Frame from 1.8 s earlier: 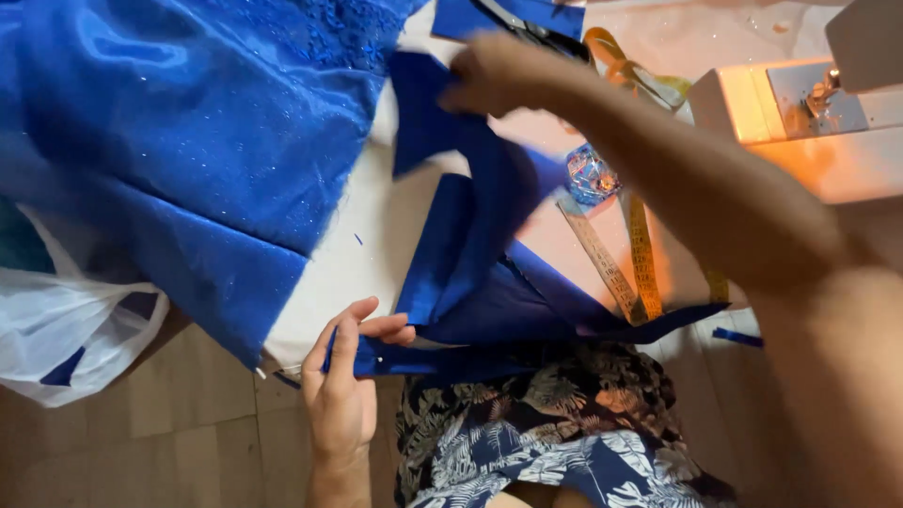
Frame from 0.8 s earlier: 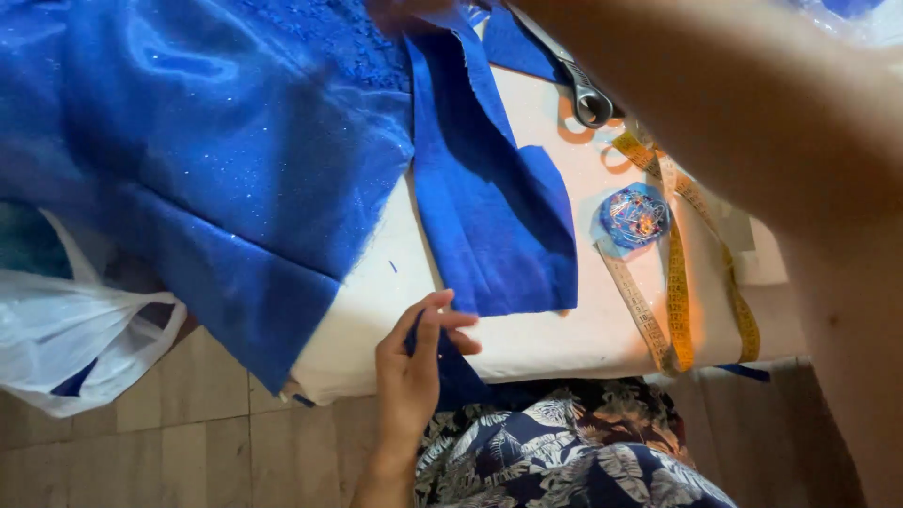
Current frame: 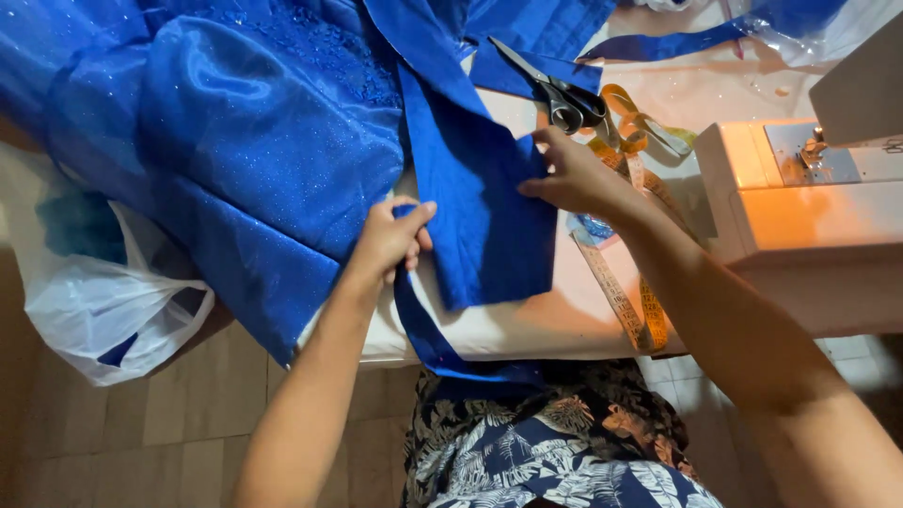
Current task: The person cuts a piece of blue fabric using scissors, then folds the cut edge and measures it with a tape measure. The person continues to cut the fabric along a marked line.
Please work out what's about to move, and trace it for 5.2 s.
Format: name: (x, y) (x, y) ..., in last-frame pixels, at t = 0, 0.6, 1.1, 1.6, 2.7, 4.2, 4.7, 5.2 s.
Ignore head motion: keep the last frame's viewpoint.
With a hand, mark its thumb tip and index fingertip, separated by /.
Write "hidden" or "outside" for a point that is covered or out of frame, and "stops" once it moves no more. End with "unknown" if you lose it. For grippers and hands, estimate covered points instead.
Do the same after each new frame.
blue satin fabric panel: (480, 190) (495, 235) (488, 225) (509, 221) (529, 232) stops
narrow blue fabric strip: (437, 353) (445, 376) (453, 375) (458, 379) (490, 319) (488, 290) (574, 137) (488, 245)
white-headed pin: hidden hidden hidden hidden (476, 274) (468, 220) (465, 175) (463, 120)
left hand: (433, 204)/(423, 206) (466, 282)/(461, 301) (468, 281)/(461, 300) (462, 329)/(462, 329) (485, 256)/(494, 231) (452, 182)/(482, 166) unknown
right hand: (522, 189)/(528, 140) (480, 170)/(475, 140) (485, 166)/(500, 116) (523, 370)/(523, 291) (500, 362)/(477, 374) (519, 383)/(503, 365) (541, 329)/(540, 314) (494, 366)/(473, 371)

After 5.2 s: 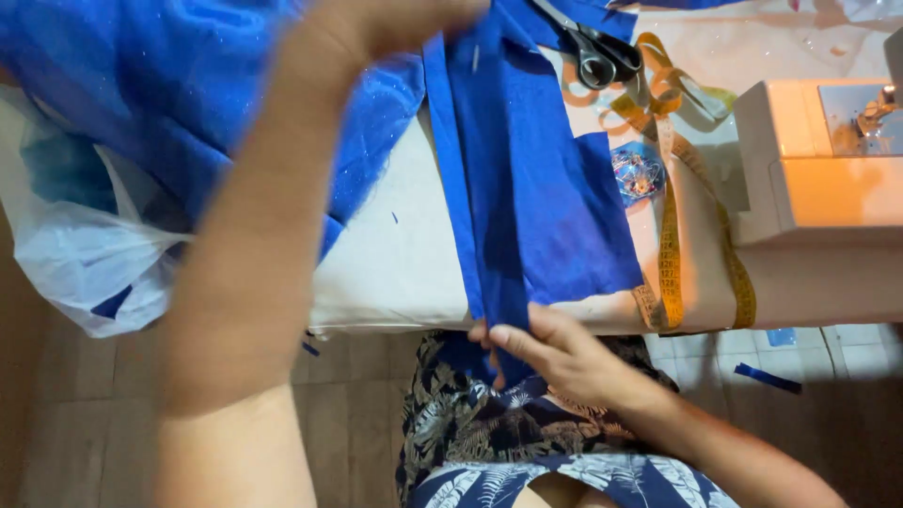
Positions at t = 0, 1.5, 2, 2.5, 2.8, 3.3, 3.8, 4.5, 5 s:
narrow blue fabric strip: (497, 205) (490, 284) stops
left hand: (479, 12)/(469, 19) (508, 209)/(484, 145) stops
right hand: (496, 334)/(474, 338) (493, 346)/(490, 368) (488, 352)/(490, 372) (490, 348)/(490, 367) (489, 350)/(501, 369) (488, 358)/(490, 365) (487, 367)/(497, 375) (491, 372)/(499, 385) (498, 348)/(507, 369)

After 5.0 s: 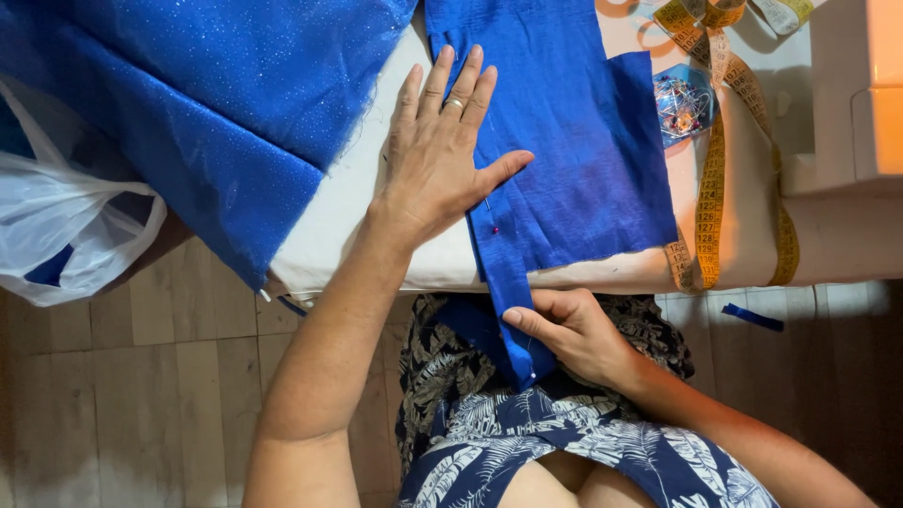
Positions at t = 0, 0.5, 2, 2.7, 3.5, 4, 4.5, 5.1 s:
narrow blue fabric strip: (499, 247) (499, 246) (499, 247) (482, 208) (488, 218) (490, 225) (491, 221) (504, 259)
left hand: (530, 155)/(492, 64) (530, 155)/(492, 64) (530, 156)/(492, 65) (486, 241)/(482, 216) (486, 255)/(467, 160) (486, 171)/(438, 38) (485, 166)/(436, 35) (495, 239)/(528, 230)
right hand: (509, 316)/(518, 338) (506, 318)/(517, 343) (504, 320)/(514, 343) (488, 231)/(494, 225) (500, 259)/(528, 253) (468, 87)/(467, 85) (471, 103)/(495, 93) (596, 115)/(597, 115)

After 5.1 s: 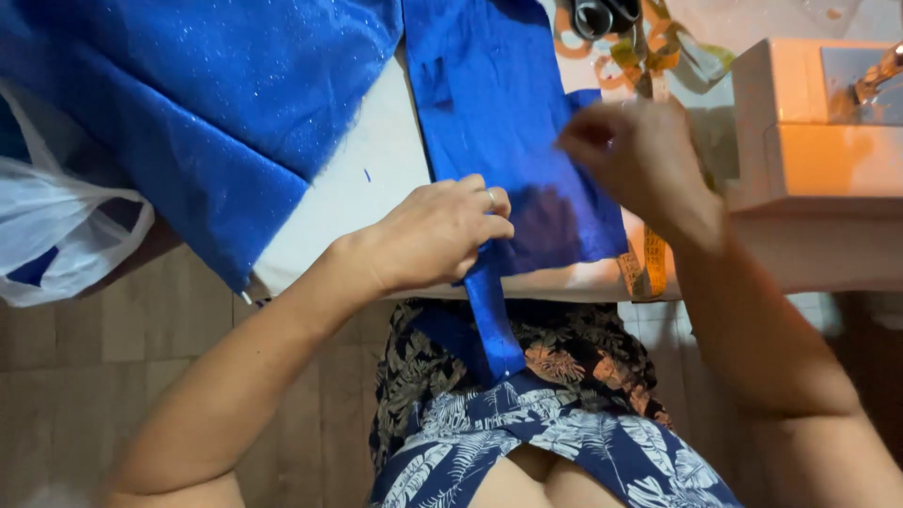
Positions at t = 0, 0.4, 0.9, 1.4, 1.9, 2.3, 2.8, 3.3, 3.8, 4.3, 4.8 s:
narrow blue fabric strip: (480, 265) (483, 269) (491, 251) (471, 216) (478, 230) (489, 237) (486, 241) (486, 240) (483, 238) (483, 233) (483, 230)
left hand: (471, 247)/(501, 239) (466, 237)/(488, 236) (482, 242)/(485, 242) (451, 253)/(456, 253) (456, 263)/(462, 254) (499, 196)/(487, 156) (517, 203)/(500, 109) (519, 200)/(504, 110) (525, 194)/(511, 105) (520, 192)/(504, 99) (518, 182)/(497, 93)
right hand: (559, 139)/(560, 139) (503, 337)/(501, 315) (516, 294)/(514, 280) (520, 278)/(512, 267) (511, 298)/(502, 279) (513, 298)/(501, 292) (511, 300)/(506, 296) (503, 298)/(498, 294) (493, 298)/(493, 292) (496, 291)/(493, 282) (500, 275)/(495, 264)

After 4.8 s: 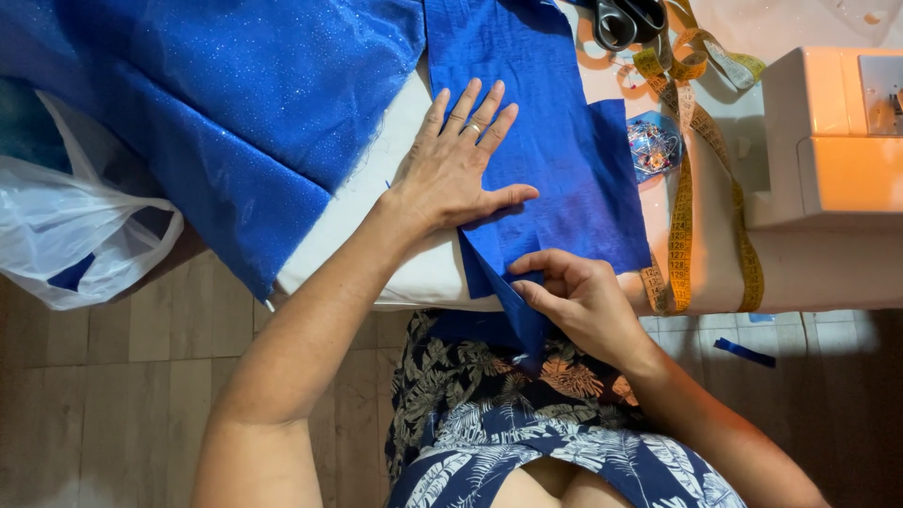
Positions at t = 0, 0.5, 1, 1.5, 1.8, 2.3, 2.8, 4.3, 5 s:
yellow tape measure: (686, 131) (686, 131) (686, 131) (686, 131) (686, 131) (686, 131) (686, 131) (686, 131) (702, 116)
left hand: (535, 193)/(515, 103) (532, 193)/(511, 102) (531, 192)/(511, 102) (531, 193)/(511, 102) (532, 193)/(510, 103) (533, 190)/(514, 104) (532, 189)/(514, 105) (533, 171)/(509, 94) (529, 170)/(508, 92)
right hand: (517, 286)/(511, 274) (514, 284)/(509, 275) (500, 351)/(516, 342) (505, 330)/(512, 325) (496, 332)/(494, 333) (486, 337)/(483, 333) (481, 334)/(481, 330) (576, 204)/(579, 186) (720, 32)/(716, 35)

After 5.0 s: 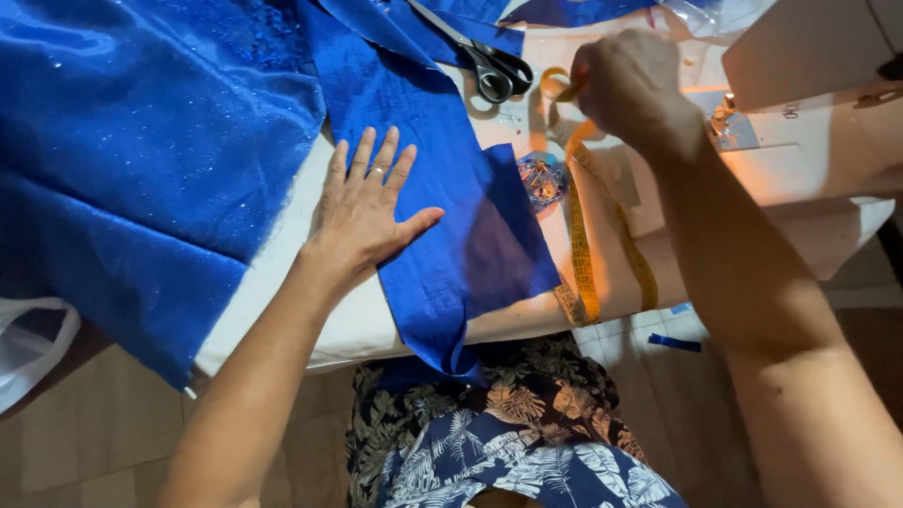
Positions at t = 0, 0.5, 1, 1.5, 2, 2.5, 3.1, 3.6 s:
yellow tape measure: (578, 148) (589, 214) (543, 245) (616, 335) (555, 418) (464, 390) (394, 269) (391, 265)
left hand: (441, 212)/(411, 145) (546, 237)/(539, 150) (536, 200)/(548, 199) (586, 384)/(550, 366) (491, 459)/(504, 471) (448, 426)/(470, 395) (432, 379)/(441, 355) (431, 376)/(441, 391)
right hand: (578, 81)/(576, 82) (615, 75)/(594, 68) (580, 237)/(592, 235) (664, 312)/(644, 318) (631, 372)/(642, 380) (492, 401)/(513, 372) (368, 146)/(369, 147) (354, 126)/(371, 123)

